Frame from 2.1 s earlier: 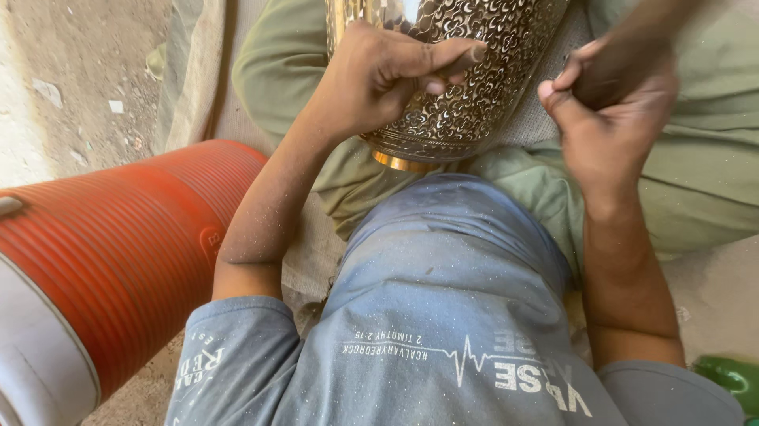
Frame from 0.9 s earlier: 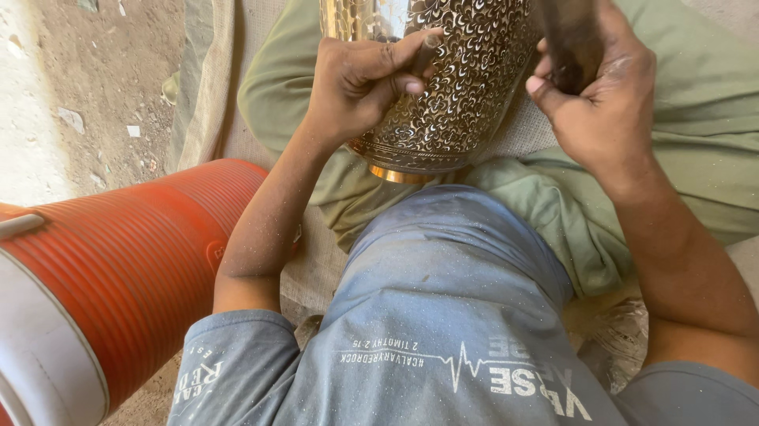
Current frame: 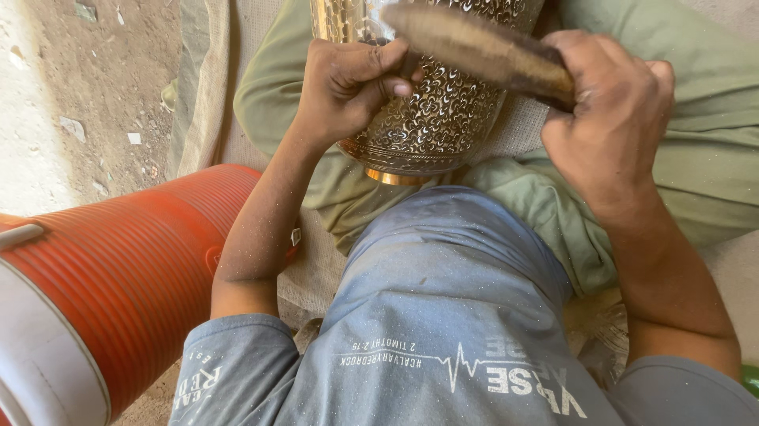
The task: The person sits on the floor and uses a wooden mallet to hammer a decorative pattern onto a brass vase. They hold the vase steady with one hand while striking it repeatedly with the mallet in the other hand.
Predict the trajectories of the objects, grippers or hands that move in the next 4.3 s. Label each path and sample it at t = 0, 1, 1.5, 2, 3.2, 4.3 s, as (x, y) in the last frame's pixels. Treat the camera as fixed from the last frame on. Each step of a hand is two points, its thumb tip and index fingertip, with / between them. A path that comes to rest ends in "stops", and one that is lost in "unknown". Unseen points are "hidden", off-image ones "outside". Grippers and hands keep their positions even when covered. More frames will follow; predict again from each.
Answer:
wooden mallet: (486, 53) (505, 36) (529, 23) (546, 7) (516, 27) (595, 25)
small metal chisel: (409, 62) (415, 53) (419, 37) (418, 34) (417, 42) (423, 33)
left hand: (415, 86)/(418, 41) (419, 75)/(420, 30) (419, 63)/(419, 10) (421, 61)/(422, 7) (418, 62)/(422, 15) (415, 61)/(426, 15)
right hand: (556, 99)/(552, 53) (568, 66)/(555, 45) (585, 61)/(575, 32) (578, 43)/outside (560, 63)/(550, 19) (563, 63)/outside

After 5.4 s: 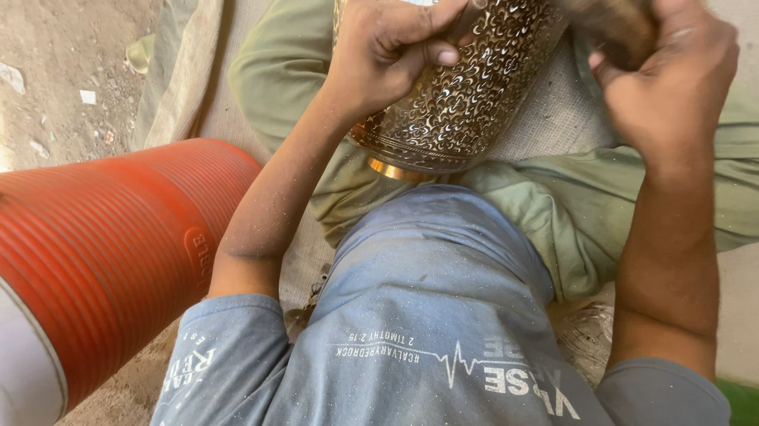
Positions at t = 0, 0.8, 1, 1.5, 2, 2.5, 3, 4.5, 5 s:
wooden mallet: (611, 24) (569, 31) (572, 34) (626, 51) (562, 42) (631, 51) (581, 41) (644, 37) (591, 40)
left hand: (460, 51)/(474, 1) (458, 49)/outside (457, 45)/outside (457, 51)/(481, 1) (458, 42)/(480, 0) (457, 42)/(473, 21) stops
right hand: (598, 65)/(611, 22) (593, 72)/(595, 13) (601, 70)/(602, 20) (587, 73)/(604, 35) (600, 67)/(611, 35) (612, 73)/(614, 47) (633, 76)/(632, 32) (613, 59)/(620, 47) (595, 69)/(605, 63)

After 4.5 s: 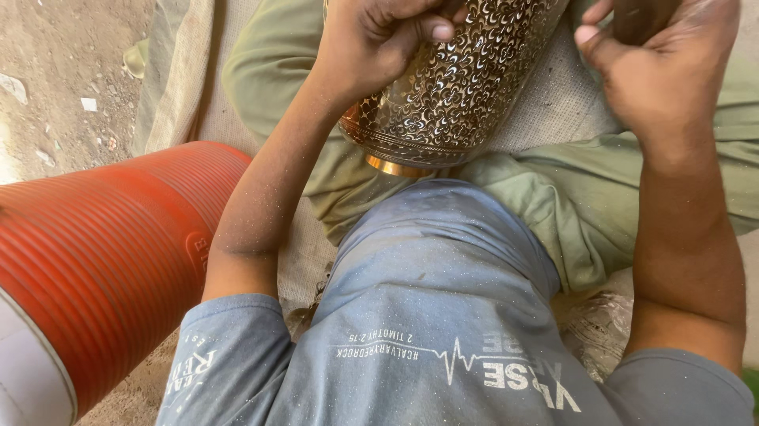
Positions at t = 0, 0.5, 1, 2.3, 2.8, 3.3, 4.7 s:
wooden mallet: (640, 18) (585, 23) (622, 29) (639, 29) (655, 18) (649, 11) (635, 30)
left hand: (453, 27)/(464, 7) (451, 28)/(462, 8) (452, 32)/(461, 18) (450, 23)/(463, 14) (459, 18)/(472, 13) (451, 2)/(455, 5) (455, 15)/(463, 7)
right hand: (609, 42)/(615, 29) (591, 53)/(600, 47) (581, 55)/(605, 43) (637, 70)/(635, 48) (631, 56)/(639, 46) (632, 43)/(639, 38) (639, 62)/(646, 45)

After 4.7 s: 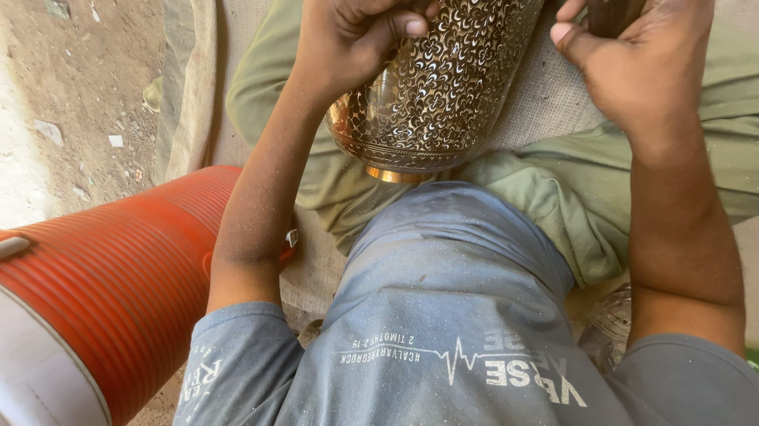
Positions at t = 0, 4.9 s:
wooden mallet: (613, 15) (630, 38)
right hand: (623, 47)/(626, 29) (580, 68)/(600, 25)

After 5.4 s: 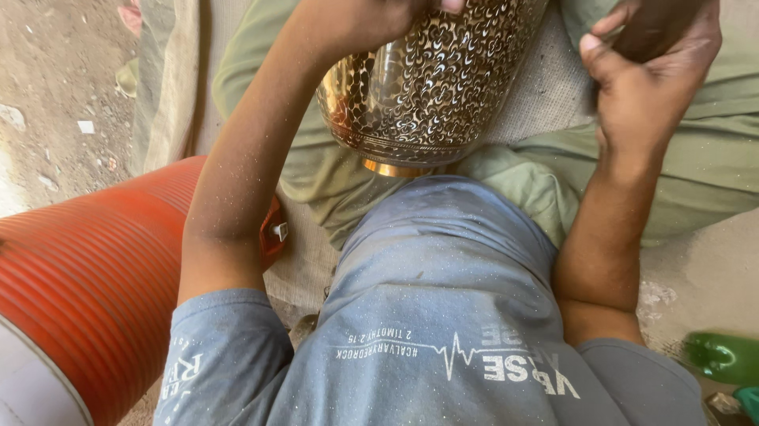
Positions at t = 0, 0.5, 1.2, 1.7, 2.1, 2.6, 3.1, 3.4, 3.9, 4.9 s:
wooden mallet: (656, 26) (652, 29) (555, 25) (607, 14) (579, 16) (600, 31) (582, 38) (589, 35) (601, 26) outside
small metal chisel: hidden hidden (459, 7) outside (437, 4) hidden hidden hidden (424, 3) (289, 61)
right hand: (588, 52)/outside (558, 78)/(603, 48) (561, 59)/(581, 27) (585, 47)/outside (622, 52)/(609, 22) (599, 57)/(604, 31) (564, 56)/(592, 49) (573, 56)/(592, 50) (539, 40)/(560, 25) outside

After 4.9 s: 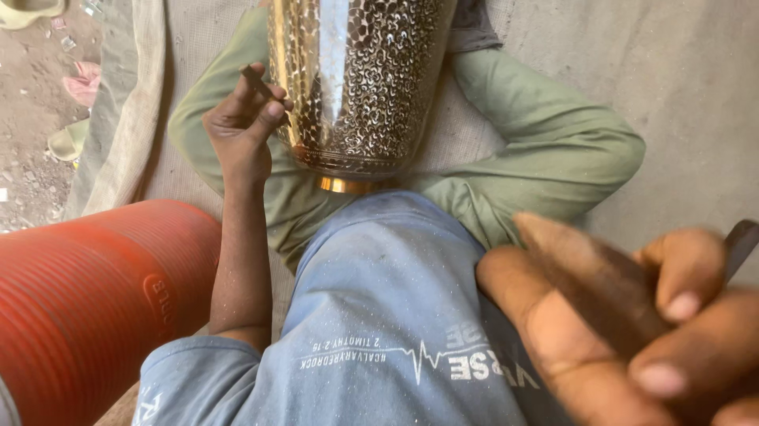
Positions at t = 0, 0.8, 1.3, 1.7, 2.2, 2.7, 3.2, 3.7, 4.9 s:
wooden mallet: (599, 290) (424, 22) outside outside outside outside outside outside outside
small metal chisel: (260, 85) (340, 18) (342, 19) (340, 19) (320, 3) (320, 6) (319, 10) (321, 7) outside
left hand: (279, 102)/(258, 67) (341, 42)/outside (325, 48)/outside (321, 48)/outside (320, 33)/outside (320, 33)/outside (317, 32)/outside (315, 35)/outside (312, 20)/outside
right hand: (703, 402)/(722, 367) (453, 65)/(462, 25) (407, 15)/outside (400, 19)/outside outside outside outside outside outside

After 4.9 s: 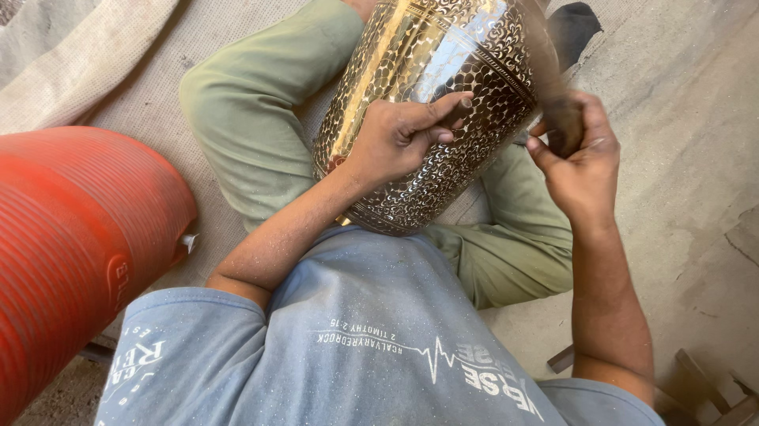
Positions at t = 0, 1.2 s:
wooden mallet: (549, 83) (570, 66)
left hand: (444, 127)/(468, 93) (435, 123)/(453, 89)
right hand: (531, 138)/(550, 107) (548, 118)/(548, 95)

